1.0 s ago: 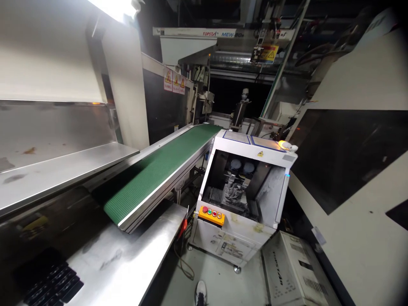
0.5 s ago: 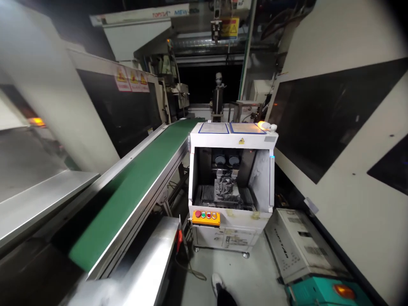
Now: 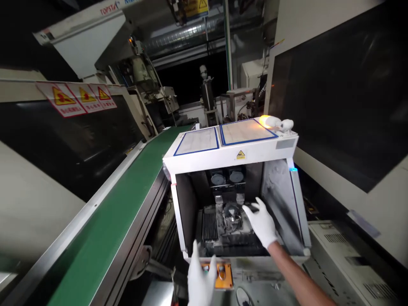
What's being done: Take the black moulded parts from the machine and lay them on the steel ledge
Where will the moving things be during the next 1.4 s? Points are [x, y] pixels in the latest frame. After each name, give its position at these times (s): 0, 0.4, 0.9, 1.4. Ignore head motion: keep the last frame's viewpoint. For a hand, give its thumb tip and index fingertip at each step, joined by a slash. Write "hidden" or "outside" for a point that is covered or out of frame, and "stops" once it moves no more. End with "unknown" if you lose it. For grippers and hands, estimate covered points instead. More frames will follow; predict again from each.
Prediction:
left hand: [210, 255]/[195, 242] [221, 186]/[212, 185] [217, 187]/[216, 189] [216, 188]/[215, 188]
right hand: [246, 209]/[256, 201] [232, 188]/[240, 188] [235, 189]/[237, 190] [234, 189]/[236, 190]

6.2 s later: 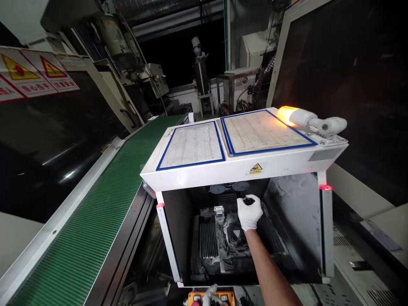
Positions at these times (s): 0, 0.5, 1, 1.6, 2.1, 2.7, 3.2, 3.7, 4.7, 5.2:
black moulded part: [249, 201] outside hidden hidden hidden hidden hidden hidden hidden hidden

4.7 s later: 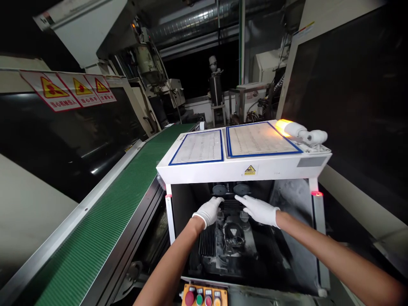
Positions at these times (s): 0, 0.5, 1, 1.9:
left hand: [218, 209]/[223, 201] [227, 202]/[223, 204] stops
right hand: [246, 209]/[236, 197] [239, 204]/[241, 203] [242, 205]/[244, 206] [234, 204]/[236, 201]

